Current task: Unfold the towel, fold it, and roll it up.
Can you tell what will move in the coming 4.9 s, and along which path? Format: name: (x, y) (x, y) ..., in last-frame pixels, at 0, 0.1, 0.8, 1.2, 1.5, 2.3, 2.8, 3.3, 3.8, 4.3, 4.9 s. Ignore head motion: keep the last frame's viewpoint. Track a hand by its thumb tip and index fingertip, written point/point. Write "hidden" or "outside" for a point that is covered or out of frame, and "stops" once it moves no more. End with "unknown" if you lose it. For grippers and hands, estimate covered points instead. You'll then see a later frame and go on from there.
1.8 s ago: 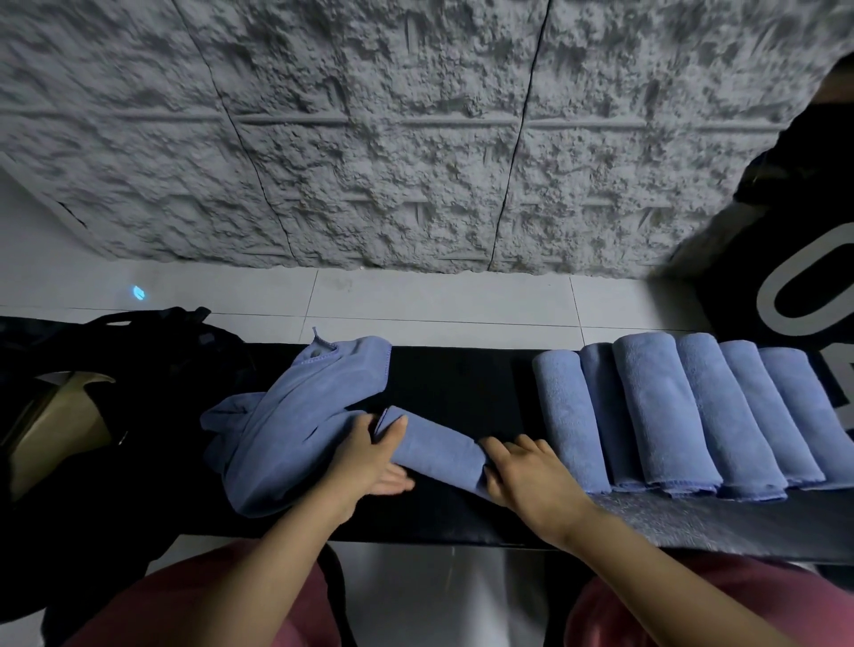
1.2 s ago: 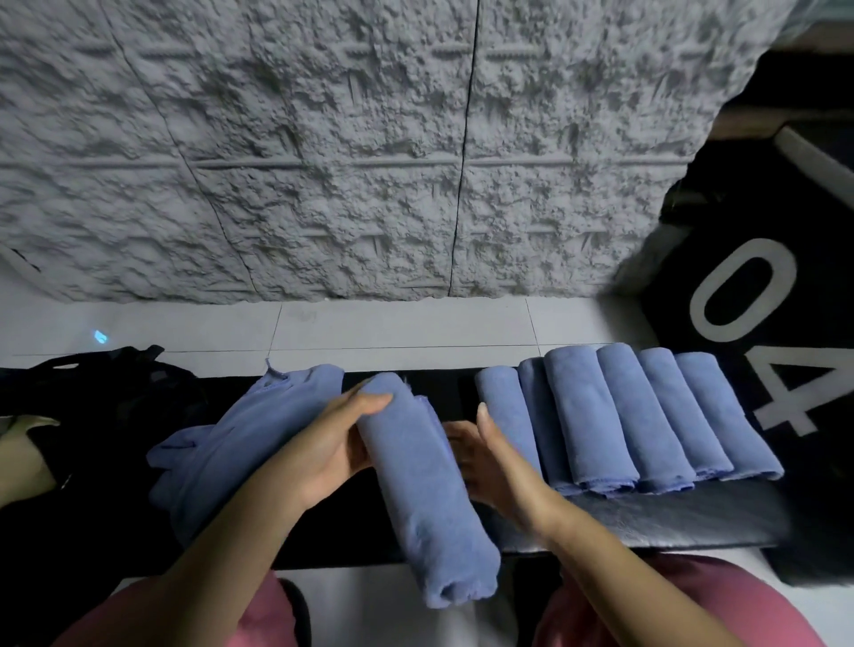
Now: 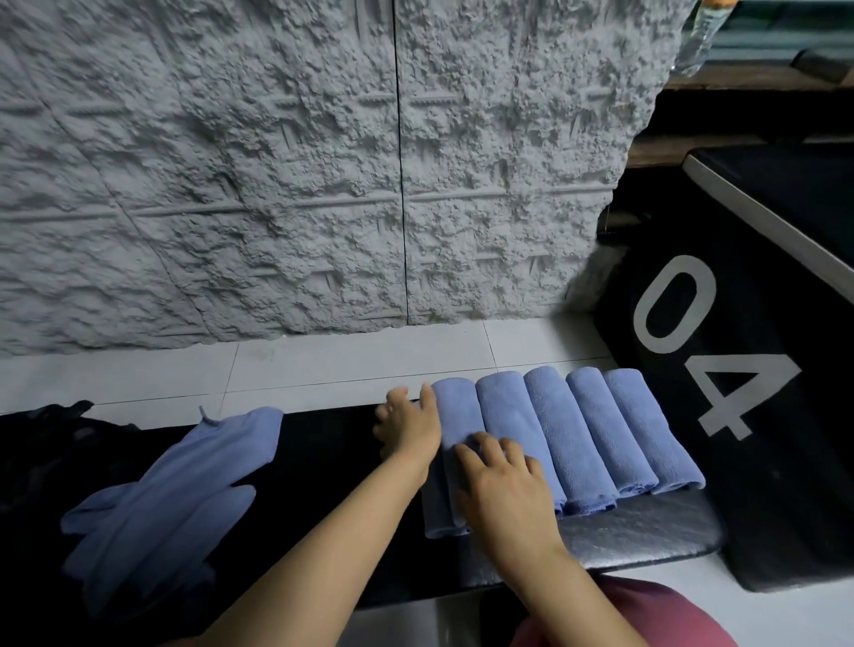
blue microfiber towel: (173, 507) (173, 507) (198, 519) (249, 482) (180, 524) outside outside (33, 576) (136, 548) (86, 588) (211, 572)
left hand: (423, 385)/(404, 392) (426, 407)/(424, 425) (167, 479)/(168, 496) (209, 398)/(196, 421) (108, 314)/(147, 330) outside outside outside outside (33, 210)/(45, 217) (88, 403)/outside
right hand: (469, 519)/(466, 478) (466, 514)/(465, 475) (400, 483)/(389, 457) (348, 439)/(319, 425) (193, 327)/(140, 266) unknown

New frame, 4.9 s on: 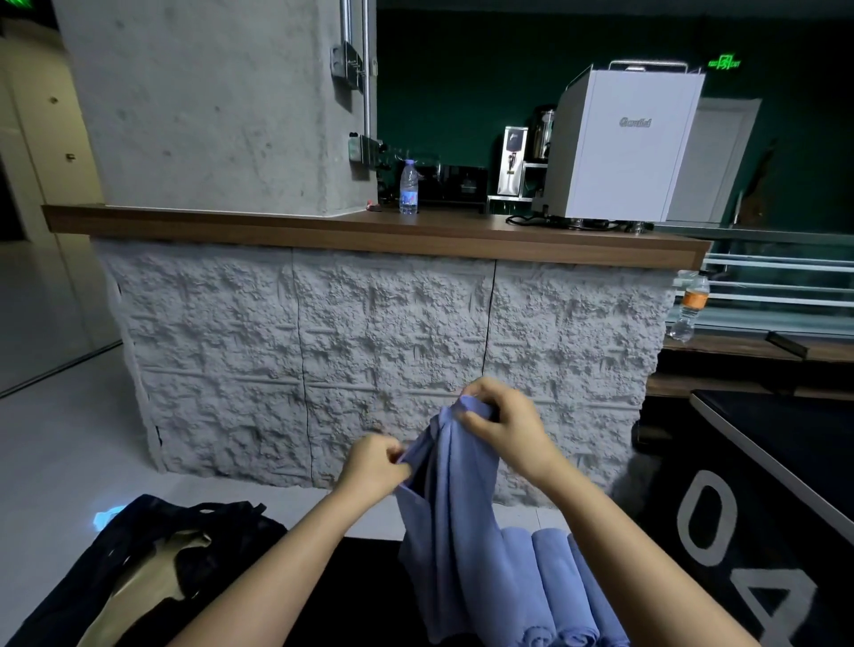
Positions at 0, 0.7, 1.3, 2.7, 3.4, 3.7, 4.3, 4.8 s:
blue microfiber towel: (456, 523) (433, 539) (455, 531) (377, 499) (416, 459) (428, 477) (420, 513) (429, 497)
left hand: (403, 470)/(392, 470) (420, 404)/(422, 402) (433, 404)/(449, 403) (306, 344)/(316, 326) (292, 397)/(299, 386) (302, 408)/(304, 402) (429, 395)/(432, 396) (417, 409)/(424, 396)
right hand: (461, 414)/(463, 410) (464, 392)/(464, 401) (441, 416)/(453, 417) (464, 566)/(490, 557) (544, 410)/(554, 414) (544, 398)/(553, 413) (435, 400)/(433, 410) (448, 456)/(448, 442)

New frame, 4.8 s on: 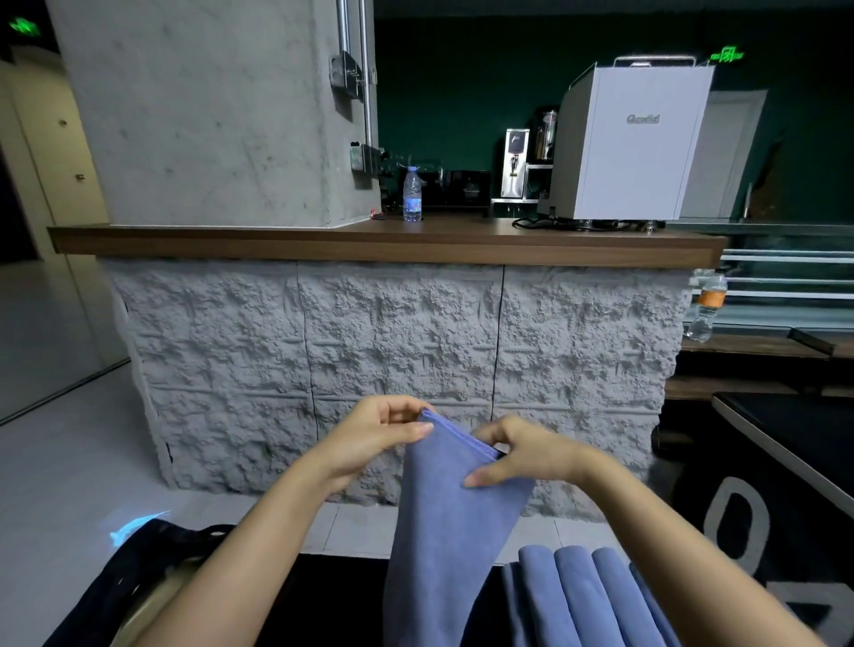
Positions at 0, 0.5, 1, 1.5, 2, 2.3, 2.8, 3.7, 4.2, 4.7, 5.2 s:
blue microfiber towel: (447, 527) (457, 501) (441, 578) (430, 486) (429, 604) (430, 609) (430, 609) (428, 608) (427, 614) stops
left hand: (430, 431)/(438, 417) (402, 454)/(406, 445) (389, 476)/(390, 476) (385, 532)/(390, 522) outside (381, 646)/(380, 642) outside outside (382, 630)/(378, 623) outside/(392, 639) (388, 629)/(380, 617)
right hand: (466, 481)/(464, 464) (504, 457)/(506, 456) (491, 485)/(496, 484) (484, 526)/(479, 519) outside/(478, 645) outside/(479, 645) outside outside (465, 637)/(473, 628) outside (468, 637)/(472, 617)

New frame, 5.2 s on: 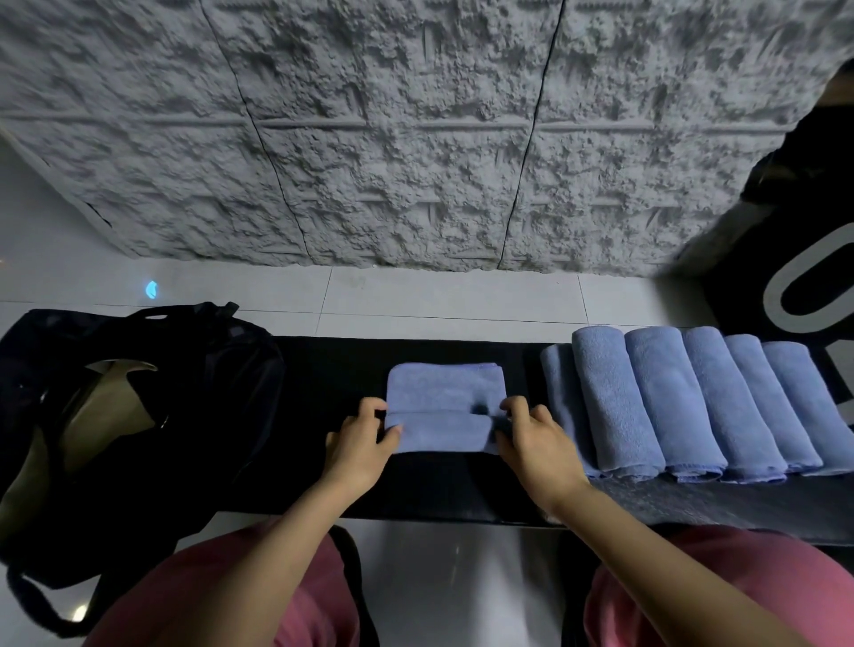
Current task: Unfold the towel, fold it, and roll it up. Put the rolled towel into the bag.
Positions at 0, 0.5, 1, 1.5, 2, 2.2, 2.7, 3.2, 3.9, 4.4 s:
blue microfiber towel: (446, 410) (448, 423) (437, 435) (443, 454) (486, 510) (494, 483) (549, 437) (487, 414) (533, 403) (528, 405)
left hand: (397, 423)/(385, 407) (415, 444)/(406, 426) (397, 424)/(389, 415) (407, 415)/(403, 421) (449, 423)/(444, 404) (461, 402)/(450, 379) (565, 455)/(546, 443) (458, 432)/(461, 406) (522, 358)/(499, 360) (483, 384)/(486, 381)
right hand: (500, 430)/(505, 407) (498, 448)/(498, 441) (494, 459)/(492, 434) (493, 461)/(485, 454) (507, 413)/(455, 437) (505, 465)/(478, 456) (540, 447)/(523, 440) (555, 433)/(590, 370) (544, 474)/(530, 450) (500, 484)/(511, 466)

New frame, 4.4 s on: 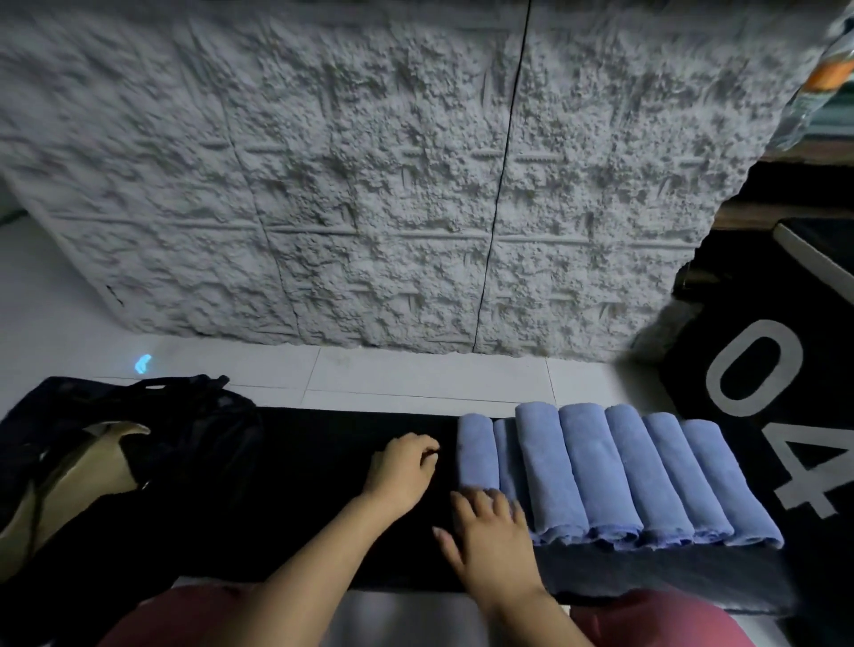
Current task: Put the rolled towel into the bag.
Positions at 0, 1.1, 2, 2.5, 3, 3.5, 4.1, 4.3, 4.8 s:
black duffel bag with tan lining: (113, 491) (94, 504) (289, 477) (323, 473) (309, 470) (326, 472) (316, 482) (323, 469) (319, 476)
dark water bottle with gray and pink lid: hidden hidden hidden (243, 443) (243, 443) (243, 443) (243, 443) (243, 443) (279, 443)
left hand: (432, 449)/(437, 447) (22, 483)/(48, 455) (152, 441)/(136, 440) (188, 408)/(199, 414) (162, 410)/(164, 445) (276, 476)/(251, 448) (240, 404)/(273, 384) (236, 394)/(268, 339) (257, 416)/(282, 351)
right hand: (442, 542)/(456, 527) (127, 509)/(98, 490) (440, 439)/(422, 419) (343, 421)/(352, 388) (372, 348)/(374, 352) (356, 318)/(371, 349) (405, 479)/(405, 486) (439, 399)/(424, 420) (301, 453)/(332, 431)

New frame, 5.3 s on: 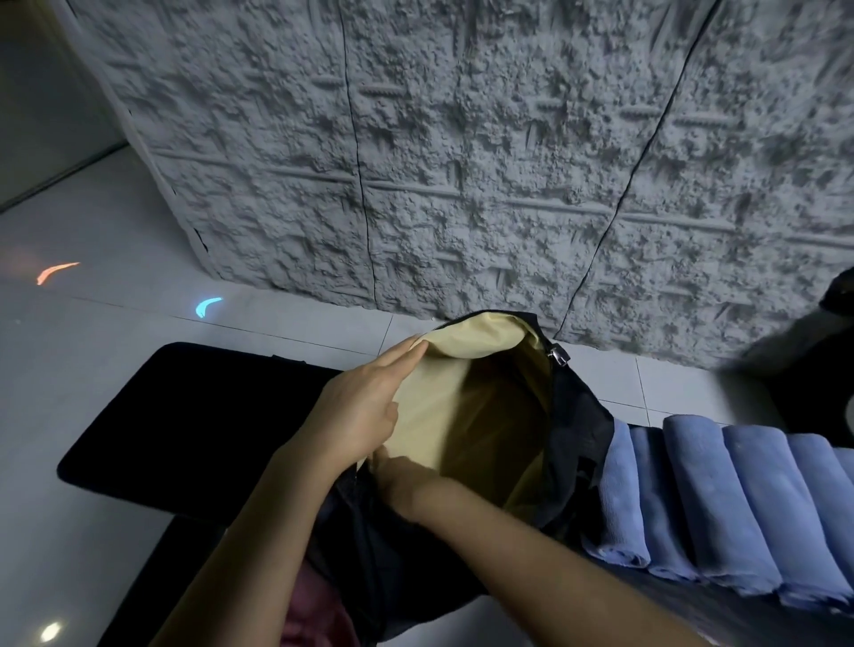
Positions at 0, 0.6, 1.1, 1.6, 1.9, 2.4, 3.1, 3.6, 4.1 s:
blue microfiber towel: (619, 494) (619, 494) (609, 490) (648, 474) (479, 458) (392, 452) (399, 459) (385, 453) (404, 475)
black duffel bag with tan lining: (460, 474) (459, 492) (456, 484) (445, 487) (431, 503) (442, 485) (445, 484) (448, 486) (457, 495)
left hand: (390, 397)/(426, 328) (377, 398)/(419, 336) (375, 397)/(414, 338) (363, 396)/(410, 336) (377, 395)/(409, 341) (353, 390)/(404, 331) (363, 393)/(408, 334) (376, 392)/(414, 335) (387, 386)/(437, 359)
right hand: (374, 488)/(378, 455) (502, 542)/(495, 493) (629, 468)/(627, 463) (612, 437)/(629, 423) (459, 433)/(431, 411) (376, 466)/(397, 431) (391, 471)/(416, 468) (372, 477)/(366, 435) (658, 447)/(661, 432)

